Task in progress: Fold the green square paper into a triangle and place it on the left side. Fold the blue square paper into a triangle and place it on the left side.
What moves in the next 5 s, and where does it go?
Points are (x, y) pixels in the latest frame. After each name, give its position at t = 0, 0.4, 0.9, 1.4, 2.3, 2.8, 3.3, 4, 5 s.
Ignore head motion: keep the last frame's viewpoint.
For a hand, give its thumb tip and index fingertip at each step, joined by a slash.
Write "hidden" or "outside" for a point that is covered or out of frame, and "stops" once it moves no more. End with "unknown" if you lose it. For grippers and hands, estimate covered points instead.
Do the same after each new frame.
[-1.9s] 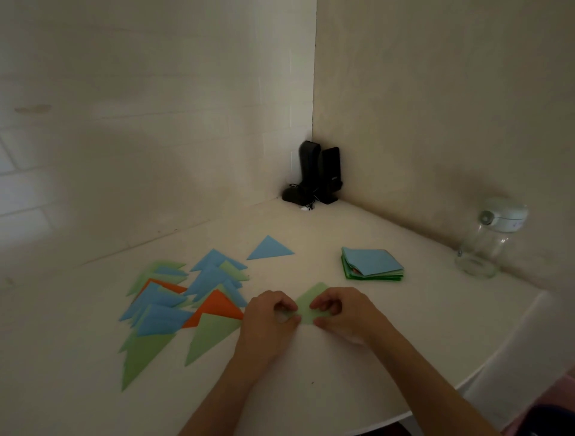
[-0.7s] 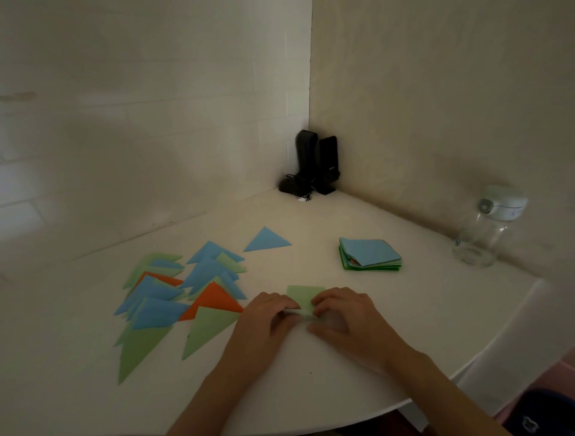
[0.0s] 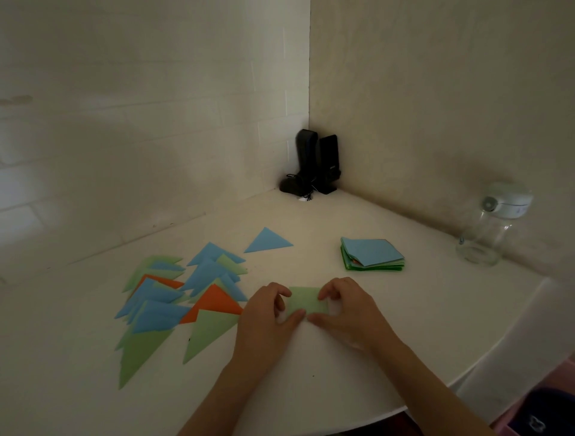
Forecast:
light green paper sheet: (305, 301) (308, 304) (309, 308) (303, 307) (301, 309) (304, 306) (279, 253) (274, 246) (274, 246)
blue paper sheet: (372, 251) (372, 251) (372, 251) (372, 251) (372, 251) (372, 251) (372, 251) (368, 249) (315, 291)
left hand: (303, 311)/(291, 297) (291, 312)/(297, 311) (319, 318)/(300, 314) (289, 315)/(286, 317) (282, 312)/(280, 308) (304, 304)/(297, 287) (268, 248)/(269, 245) (296, 263)/(299, 257) (302, 308)/(298, 307)
right hand: (306, 315)/(319, 299) (325, 314)/(314, 286) (319, 311)/(315, 305) (312, 310)/(319, 311) (321, 310)/(326, 297) (319, 306)/(324, 301) (358, 258)/(360, 249) (357, 264)/(362, 265) (304, 310)/(314, 316)

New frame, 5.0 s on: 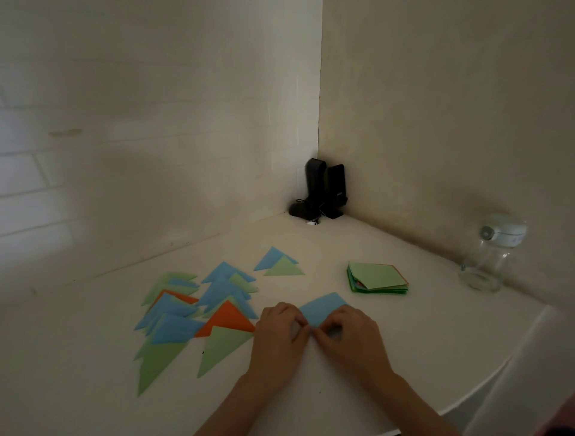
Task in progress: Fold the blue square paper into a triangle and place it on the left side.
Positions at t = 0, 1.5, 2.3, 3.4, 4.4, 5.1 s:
blue paper sheet: (322, 310) (317, 319) (316, 320) (318, 328) (313, 324) (312, 328)
left hand: (309, 326)/(305, 326) (308, 328)/(310, 330) (315, 332)/(305, 315) (308, 340)/(315, 337) (308, 335)/(299, 332) (287, 346)/(301, 332)
right hand: (312, 328)/(321, 334) (326, 334)/(328, 334) (317, 334)/(329, 332) (330, 331)/(330, 329) (318, 322)/(335, 327) (334, 330)/(338, 321)

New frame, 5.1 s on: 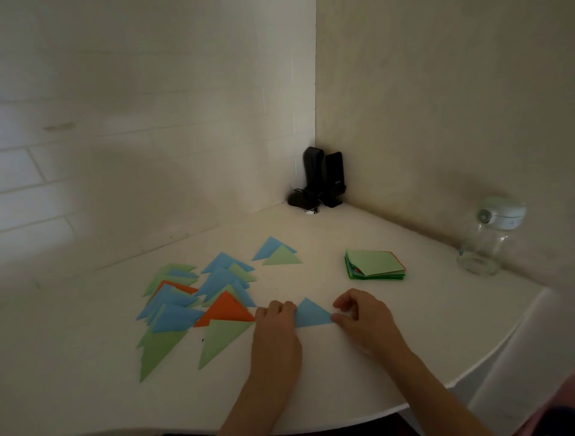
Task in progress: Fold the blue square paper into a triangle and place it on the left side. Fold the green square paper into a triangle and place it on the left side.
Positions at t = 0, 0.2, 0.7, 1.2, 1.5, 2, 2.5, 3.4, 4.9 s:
blue paper sheet: (309, 315) (310, 315) (286, 268) (288, 264) stops
light green paper sheet: (375, 263) (375, 263) (375, 263) (367, 253) (365, 256) (345, 278) (323, 306) (315, 308) (313, 308)
left hand: (285, 332)/(298, 319) (310, 314)/(296, 297) (274, 265)/(274, 263) (276, 261)/(274, 256) (287, 263)/(289, 259) (309, 309)/(311, 290) (308, 324)/(308, 322) (300, 325)/(308, 316) (312, 317)/(292, 320)
right hand: (331, 315)/(335, 307) (331, 315)/(334, 306) (364, 273)/(366, 266) (358, 270)/(358, 266) (362, 271)/(362, 271) (337, 286)/(343, 289) (317, 326)/(323, 331) (322, 331)/(320, 317) (314, 321)/(327, 324)

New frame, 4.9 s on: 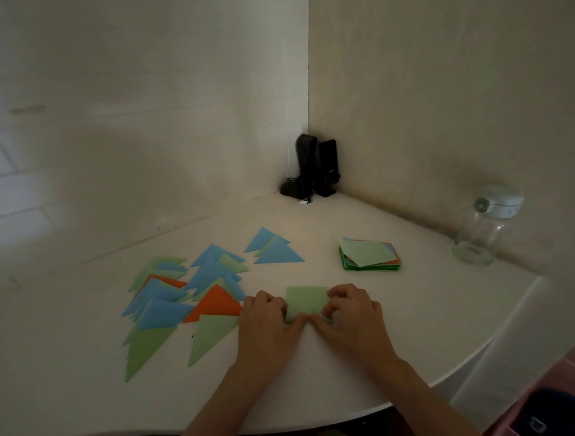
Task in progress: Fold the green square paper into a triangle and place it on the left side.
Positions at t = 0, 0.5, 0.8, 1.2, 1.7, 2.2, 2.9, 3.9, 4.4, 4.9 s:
light green paper sheet: (307, 301) (306, 304) (312, 306) (313, 312) (303, 311) (302, 306) (302, 311) (284, 266) (283, 260) (281, 260)
light green paper sheet: (367, 252) (367, 252) (367, 252) (367, 252) (367, 252) (367, 252) (367, 252) (367, 252) (363, 247) (334, 274)
left hand: (306, 310)/(286, 313) (284, 317)/(281, 314) (288, 308)/(295, 310) (323, 336)/(311, 328) (284, 326)/(282, 323) (302, 313)/(282, 319) (271, 316)/(277, 308) (274, 264)/(273, 259) (270, 258)/(268, 250) (294, 280)/(300, 268)
right hand: (309, 314)/(322, 317) (320, 318)/(320, 303) (330, 312)/(315, 299) (316, 316)/(314, 311) (318, 314)/(320, 311) (301, 307)/(326, 315) (322, 313)/(328, 304) (354, 265)/(361, 259) (358, 258)/(359, 256) (329, 283)/(333, 282)

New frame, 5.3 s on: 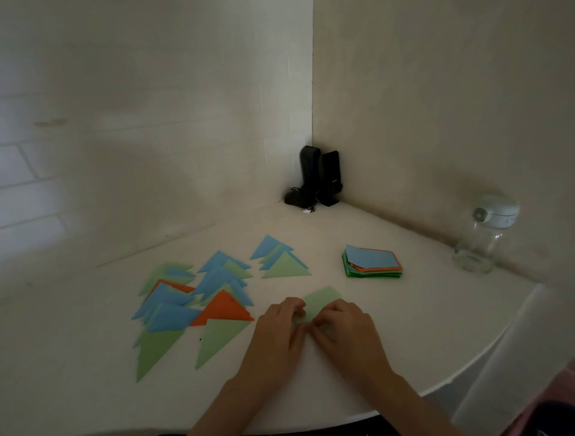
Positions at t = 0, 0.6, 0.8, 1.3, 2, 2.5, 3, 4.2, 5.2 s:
left hand: (302, 323)/(306, 305) (305, 321)/(303, 305) (305, 322)/(303, 305) (294, 325)/(301, 306) (305, 324)/(309, 324) (314, 315)/(312, 317) (316, 315)/(302, 301) (315, 327)/(318, 327) (307, 309)/(293, 311)
right hand: (311, 325)/(314, 328) (307, 322)/(317, 325) (303, 321)/(320, 323) (316, 325)/(315, 316) (319, 318)/(322, 317) (326, 321)/(329, 326) (318, 321)/(333, 324) (329, 320)/(330, 309) (320, 309)/(337, 314)

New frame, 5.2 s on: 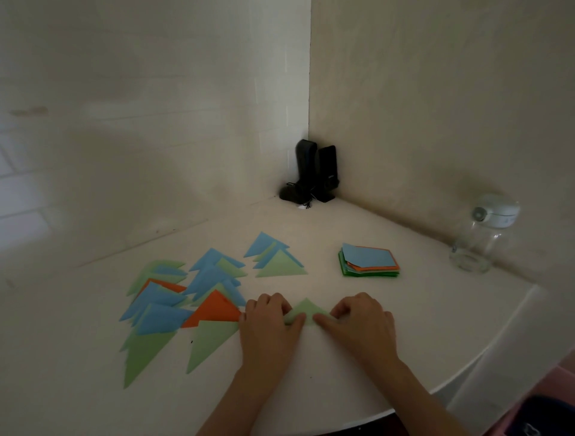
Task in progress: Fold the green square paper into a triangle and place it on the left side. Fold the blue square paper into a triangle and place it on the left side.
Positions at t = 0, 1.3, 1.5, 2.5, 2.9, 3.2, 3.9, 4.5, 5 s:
light green paper sheet: (307, 312) (300, 300) (283, 279) (282, 271) stops
blue paper sheet: (367, 256) (367, 256) (367, 256) (362, 265) (322, 304) (318, 310) (313, 308) (313, 312) (306, 318)
left hand: (303, 310)/(288, 312) (289, 294)/(287, 286) (272, 276)/(269, 267) (296, 292)/(292, 280) (302, 323)/(306, 294) (306, 327)/(305, 326) (301, 322)/(301, 315) (277, 327)/(301, 313) (289, 326)/(299, 321)
right hand: (316, 310)/(333, 315) (351, 284)/(354, 285) (352, 267)/(365, 249) (354, 280)/(353, 283) (321, 314)/(320, 316) (310, 328)/(310, 332) (311, 323)/(312, 307) (312, 314)/(315, 310) (312, 315)/(315, 318)

